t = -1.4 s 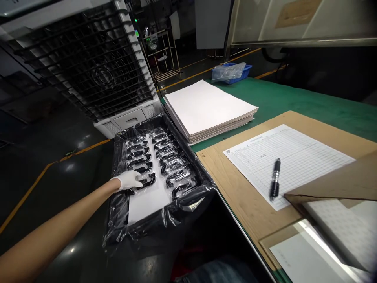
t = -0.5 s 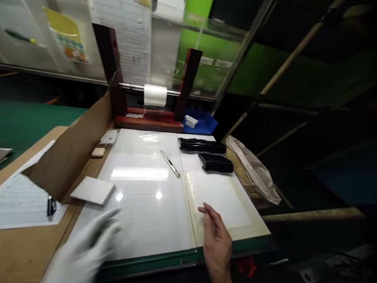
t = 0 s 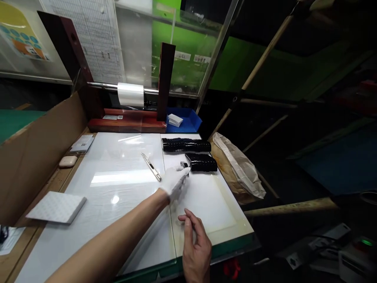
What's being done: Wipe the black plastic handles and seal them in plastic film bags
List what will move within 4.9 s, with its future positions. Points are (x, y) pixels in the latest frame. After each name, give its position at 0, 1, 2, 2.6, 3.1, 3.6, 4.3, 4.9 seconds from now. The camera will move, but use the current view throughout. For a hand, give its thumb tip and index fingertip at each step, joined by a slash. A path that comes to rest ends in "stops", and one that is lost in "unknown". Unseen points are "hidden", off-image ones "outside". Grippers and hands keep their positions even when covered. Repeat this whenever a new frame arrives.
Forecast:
white wiping sponge: (57, 208) (57, 208) (85, 282) (94, 256) (87, 266) (79, 278) outside (106, 251)
right hand: (189, 223)/(185, 213) (11, 258)/(31, 242) outside outside outside outside outside outside/(58, 273)

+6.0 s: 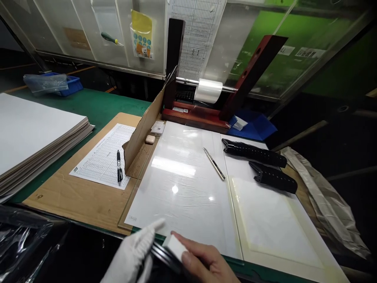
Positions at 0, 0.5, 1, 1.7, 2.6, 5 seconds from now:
black curved plastic handle: (164, 255) (151, 226) (159, 252) (154, 258) hidden outside
white wiping sponge: hidden (168, 223) (175, 227) (172, 236) (160, 243) (149, 164)
left hand: (157, 229)/(164, 223) (159, 224)/(163, 225) (156, 235)/(159, 231) (163, 251)/(160, 239) unknown

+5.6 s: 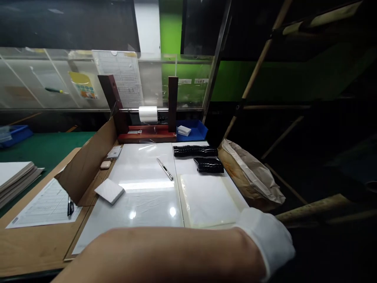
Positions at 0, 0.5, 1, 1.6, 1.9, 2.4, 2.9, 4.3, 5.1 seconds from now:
black curved plastic handle: (182, 219) (124, 214) (106, 229) (132, 200) (141, 196) stops
black curved plastic handle: hidden hidden hidden hidden hidden hidden hidden (83, 233) (52, 252)
clear plastic film strip: (149, 131) (149, 131) (147, 135) (136, 166) (136, 177) (139, 176) (142, 174) (139, 176) (139, 176)
left hand: (266, 265)/(275, 259) (130, 202)/(132, 197) (100, 206)/(113, 216) (131, 178)/(127, 192) (129, 206)/(135, 195) (133, 185)/(134, 195) (131, 187)/(129, 184) (67, 229)/(76, 249) (48, 252)/(63, 242)

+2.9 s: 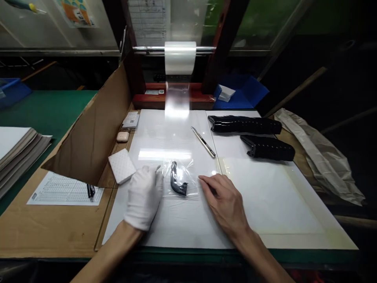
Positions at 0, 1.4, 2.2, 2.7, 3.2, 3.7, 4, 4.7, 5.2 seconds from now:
black curved plastic handle: hidden (108, 274) (73, 264) (116, 251) (152, 240) (141, 271) (137, 281) (141, 267) (144, 261)
white wiping sponge: (122, 166) (122, 166) (126, 165) (160, 234) (156, 264) (171, 223) (163, 239) (175, 213) (154, 244)
left hand: (161, 172)/(157, 167) (79, 270)/outside (65, 274)/(86, 244) (153, 245)/(162, 233) (145, 272)/(149, 249) (144, 279)/(146, 251) (144, 279)/(145, 252) (142, 271)/(147, 245) unknown
right hand: (204, 183)/(199, 180) (179, 255)/(177, 227) (96, 184)/(111, 165) (159, 270)/(145, 242) outside/(134, 277) (152, 273)/(139, 263) (151, 267)/(138, 258) (162, 243)/(150, 231) (150, 271)/(131, 264)

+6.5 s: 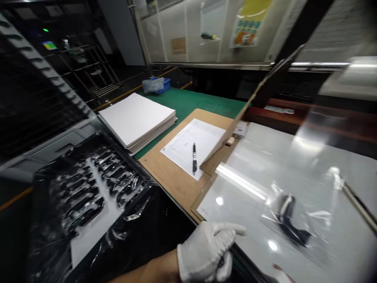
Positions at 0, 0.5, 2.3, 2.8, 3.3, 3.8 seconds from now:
black curved plastic handle: (221, 261) (245, 246) hidden (236, 259) (226, 256) (227, 252)
white wiping sponge: (280, 267) (266, 264) outside (244, 253) (237, 239) (237, 216)
left hand: (249, 240)/(260, 253) (243, 223)/(246, 230) unknown

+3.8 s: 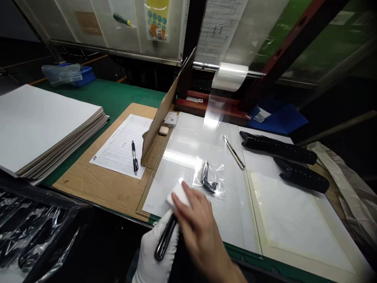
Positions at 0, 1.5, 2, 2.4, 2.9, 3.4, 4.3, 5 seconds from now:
black curved plastic handle: (206, 179) (206, 179) (206, 179) (206, 179) (206, 179) (207, 180) (205, 216) (202, 217)
black curved plastic handle: (166, 237) hidden outside (244, 253) (214, 162) (212, 161) (210, 196) (209, 192)
white wiping sponge: (178, 196) (168, 162) stops
silver utility knife: (234, 153) (234, 153) (234, 153) (234, 153) (234, 153) (234, 153) (226, 146) (208, 146)
clear plastic film strip: (210, 157) (210, 157) (210, 157) (210, 157) (210, 157) (212, 156) (211, 175) (205, 183)
roll of clear plastic film: (230, 77) (230, 77) (230, 77) (230, 77) (230, 77) (230, 77) (246, 69) (240, 74)

